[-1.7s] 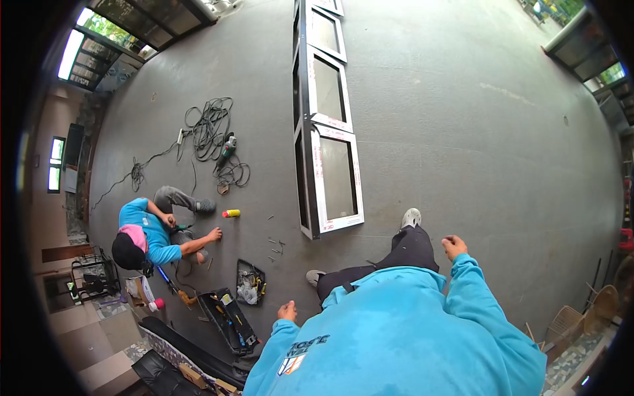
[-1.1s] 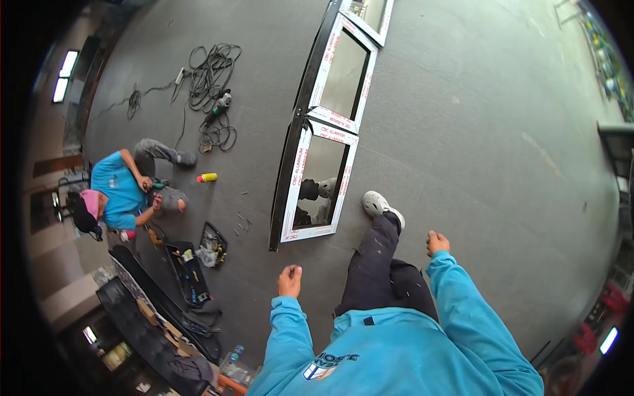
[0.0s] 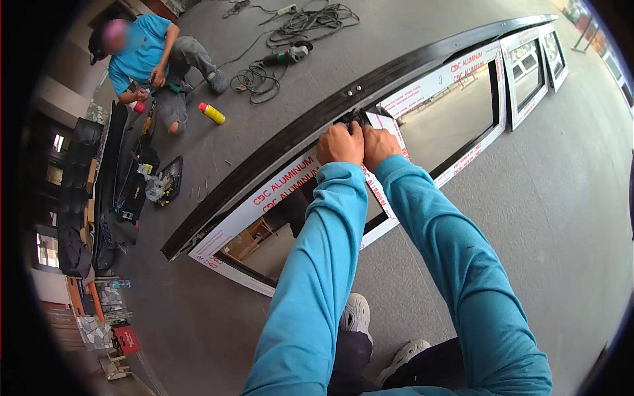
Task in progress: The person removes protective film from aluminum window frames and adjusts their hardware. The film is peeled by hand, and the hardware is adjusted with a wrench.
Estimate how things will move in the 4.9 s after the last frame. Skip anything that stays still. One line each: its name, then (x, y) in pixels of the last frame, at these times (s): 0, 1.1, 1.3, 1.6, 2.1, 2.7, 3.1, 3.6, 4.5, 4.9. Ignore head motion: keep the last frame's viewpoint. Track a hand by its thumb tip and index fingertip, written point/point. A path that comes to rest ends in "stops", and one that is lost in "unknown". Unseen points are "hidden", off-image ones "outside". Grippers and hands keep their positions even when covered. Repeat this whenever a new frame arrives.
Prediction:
crumpled bunch of black-and-white protective film: (287, 185) (194, 392) outside (259, 330) (315, 211) (369, 286) (316, 245) (305, 229) (281, 204) (281, 204)
short printed protective film strip: (230, 271) (230, 271) (230, 271) (230, 271) (230, 271) (230, 271) (230, 271) (230, 271) (221, 255) (222, 256)

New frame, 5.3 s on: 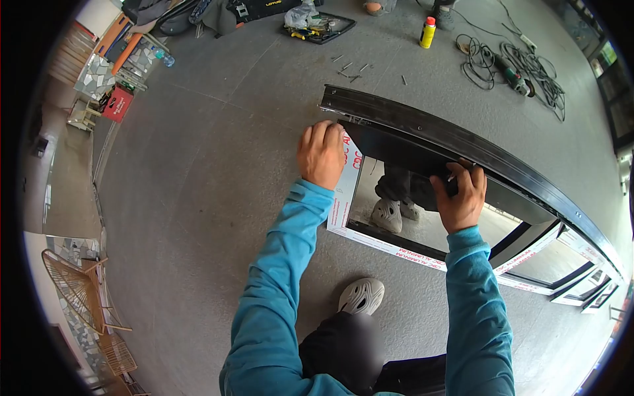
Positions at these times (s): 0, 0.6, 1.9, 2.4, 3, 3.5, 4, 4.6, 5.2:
crumpled bunch of black-and-white protective film: (451, 184) (451, 182) (341, 285) (458, 266) (482, 210) (470, 190) (467, 184) stops
long printed protective film strip: (406, 253) (406, 253) (406, 253) (406, 253) (395, 255) (387, 250) (390, 245) (390, 239) (401, 244)
left hand: (340, 134)/(337, 126) (348, 138)/(340, 128) (335, 288)/(328, 281) (330, 229)/(325, 229) (332, 228)/(325, 231) (331, 229)/(329, 229) (328, 229)/(328, 230) (328, 229)/(328, 230) (331, 230)/(331, 234)
right hand: (438, 180)/(452, 166) (438, 178)/(452, 167) (335, 295)/(343, 263) (456, 265)/(473, 252) (468, 206)/(496, 182) (458, 186)/(473, 166) stops

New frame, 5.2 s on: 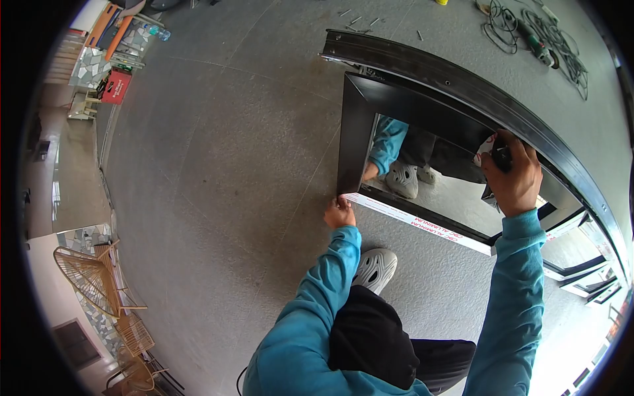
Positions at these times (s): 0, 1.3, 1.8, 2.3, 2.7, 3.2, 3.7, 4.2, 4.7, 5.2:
crumpled bunch of black-and-white protective film: (496, 155) (495, 154) (500, 162) (534, 323) (543, 317) (592, 266) (602, 227) hidden hidden (598, 322)
long printed protective film strip: (421, 224) (442, 241) outside hidden hidden hidden hidden hidden hidden hidden
long printed protective film strip: hidden hidden hidden (599, 242) (599, 242) (601, 243) (585, 267) hidden hidden hidden
left hand: (341, 195)/(342, 199) (414, 285)/(411, 279) outside (512, 308)/(501, 266) (561, 279)/(544, 283) (604, 249)/(604, 231) (609, 213)/(603, 186) unknown
right hand: (490, 158)/(503, 132) (491, 156)/(505, 132) (492, 175)/(509, 145) (538, 328)/(544, 305) (542, 349)/(554, 332) (585, 221)/(583, 226) (606, 291)/(602, 287) unknown

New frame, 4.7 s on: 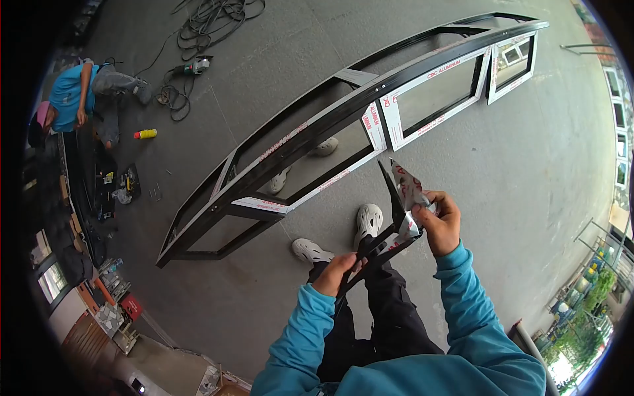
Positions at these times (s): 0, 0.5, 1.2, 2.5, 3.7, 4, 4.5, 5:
crumpled bunch of black-and-white protective film: (381, 246) (332, 227) (303, 162) (303, 164) (303, 161) (303, 162) (327, 177) (335, 256)
short printed protective film strip: (372, 127) (372, 127) (363, 124) (361, 121) (367, 124) (372, 139) (414, 260) hidden
left hand: (353, 258)/(365, 259) (329, 213)/(309, 204) (309, 134)/(288, 133) (308, 135)/(287, 133) (308, 135)/(288, 132) (310, 134)/(287, 134) (326, 155)/(307, 146) (322, 258)/(322, 240)
right hand: (409, 217)/(413, 207) (382, 164)/(378, 162) (376, 100)/(374, 101) (378, 102)/(376, 103) (376, 109)/(371, 120) (386, 140)/(385, 150) (427, 244)/(431, 249) (349, 236)/(349, 241)

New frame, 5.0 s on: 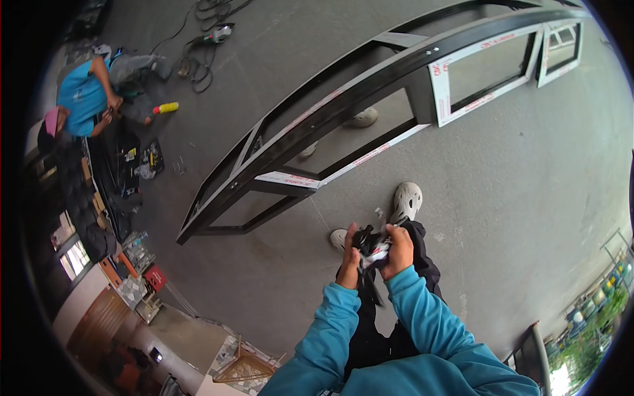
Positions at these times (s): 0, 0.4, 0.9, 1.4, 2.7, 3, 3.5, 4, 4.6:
crumpled bunch of black-and-white protective film: (371, 247) (332, 266) (306, 208) (302, 153) (294, 148) stops
short printed protective film strip: (289, 179) (289, 179) (300, 162) (298, 170) (298, 172) (300, 172) (300, 168) (301, 166) (326, 206)
left hand: (356, 251)/(356, 226) (319, 248)/(332, 251) (254, 180)/(252, 179) (252, 179)/(254, 178) (252, 180)/(253, 183) (254, 179)/(254, 182) (254, 179)/(270, 179) (269, 182)/(274, 183) (317, 241)/(314, 248)
right hand: (389, 225)/(389, 231) (321, 280)/(335, 264) (300, 208)/(297, 173) (290, 157)/(282, 118) (291, 159)/(276, 121) stops

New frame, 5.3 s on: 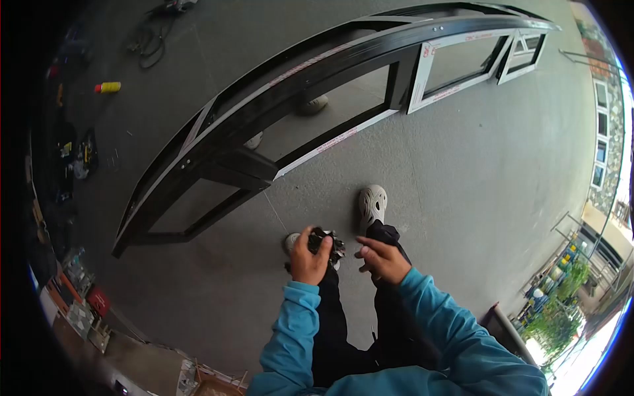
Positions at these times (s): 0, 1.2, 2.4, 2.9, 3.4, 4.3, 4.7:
crumpled bunch of black-and-white protective film: (325, 246) (304, 85) (316, 82) stops
left hand: (325, 235)/(306, 221) (314, 79)/(291, 61) (326, 77)/(303, 63) stops
right hand: (366, 246)/(363, 235) (400, 110)/(398, 111) (391, 111)/(389, 113) (391, 111)/(391, 113) (391, 111)/(391, 110) (390, 110)/(384, 113) (395, 108)/(384, 112)

